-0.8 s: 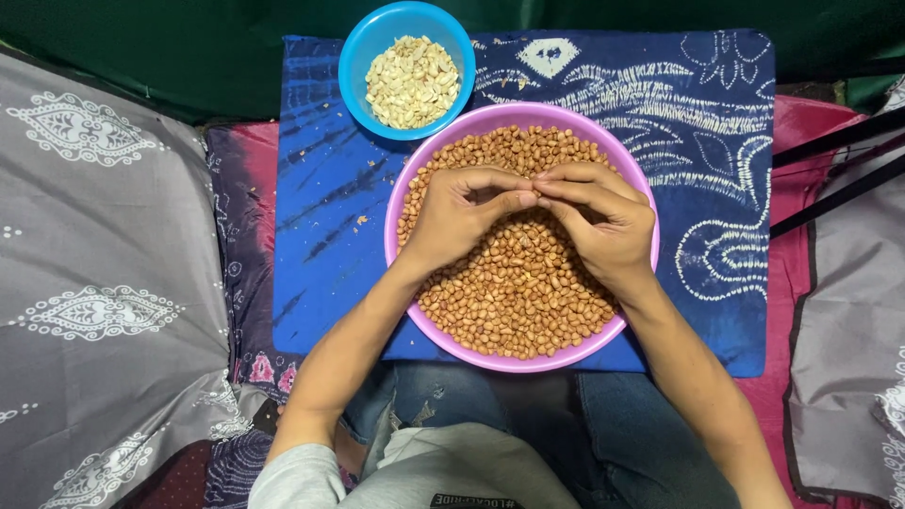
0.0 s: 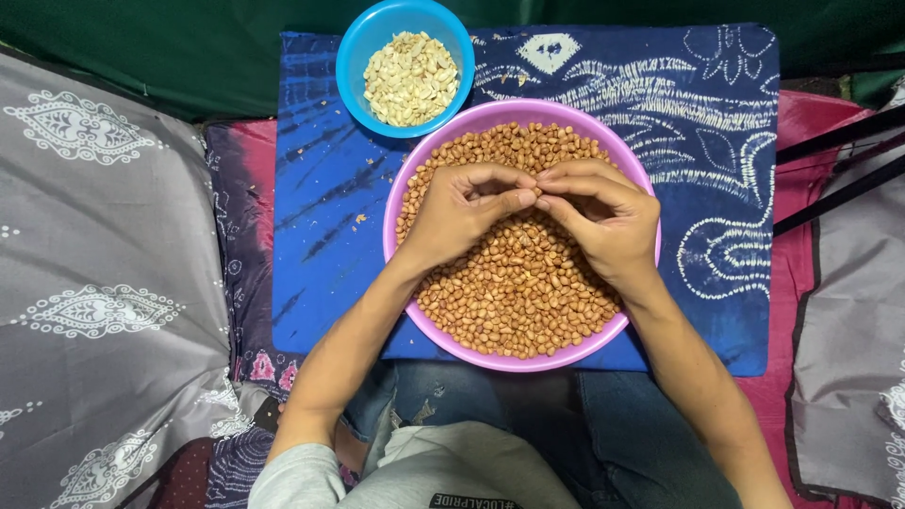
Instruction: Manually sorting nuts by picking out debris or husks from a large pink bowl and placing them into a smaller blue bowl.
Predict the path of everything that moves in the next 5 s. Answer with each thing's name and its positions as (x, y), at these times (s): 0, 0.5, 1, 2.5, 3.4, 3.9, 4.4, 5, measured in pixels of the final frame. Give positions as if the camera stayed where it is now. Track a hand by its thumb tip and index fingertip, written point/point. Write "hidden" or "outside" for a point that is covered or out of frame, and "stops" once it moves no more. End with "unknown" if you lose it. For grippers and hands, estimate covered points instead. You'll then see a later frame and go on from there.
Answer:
peanut: (537, 189) (542, 190) (542, 190) (542, 186) (538, 189) (532, 185) (527, 170) (526, 167)
left hand: (527, 200)/(535, 186) (529, 201)/(540, 183) (537, 196)/(543, 186) (528, 191)/(534, 173) (528, 195)/(541, 192) (522, 190)/(535, 186) (517, 182)/(531, 174) (514, 175)/(526, 172)
right hand: (537, 200)/(544, 188) (536, 202)/(546, 183) (544, 198)/(559, 169) (547, 187)/(550, 177) (545, 185)/(543, 190) (539, 176)/(539, 179) (536, 172)/(536, 173) (537, 186)/(537, 179)

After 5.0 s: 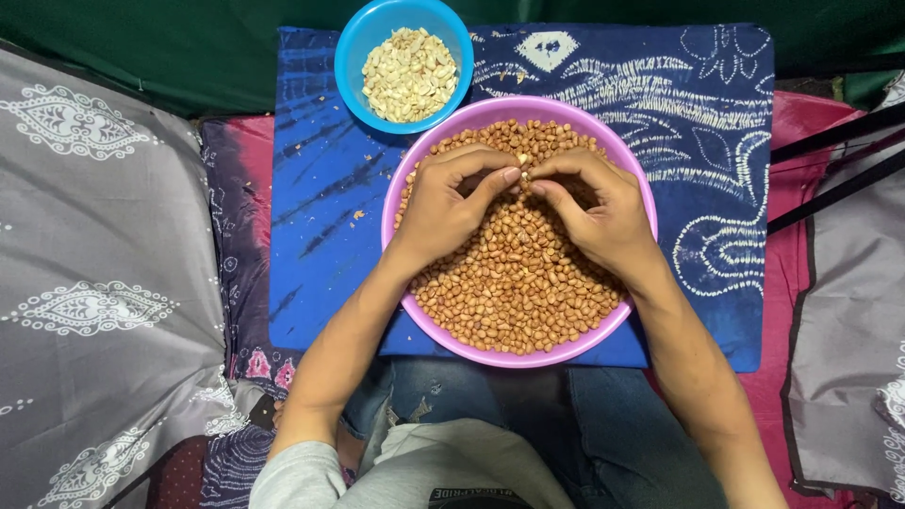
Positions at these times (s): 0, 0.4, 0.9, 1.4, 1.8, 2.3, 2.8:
peanut: (525, 163) (519, 175) (526, 182) (528, 176) (526, 177) (526, 180) (512, 175)
left hand: (512, 171)/(525, 168) (510, 188)/(523, 185) (514, 189)/(528, 184) (516, 185)/(527, 178) (515, 185)/(524, 179) (511, 186)/(524, 182) (502, 181)/(513, 173)
right hand: (536, 183)/(536, 175) (532, 184)/(522, 174) (540, 179)/(532, 181) (543, 181)/(538, 176) (535, 182)/(531, 180) (537, 177)/(536, 176) (523, 168)/(521, 170)

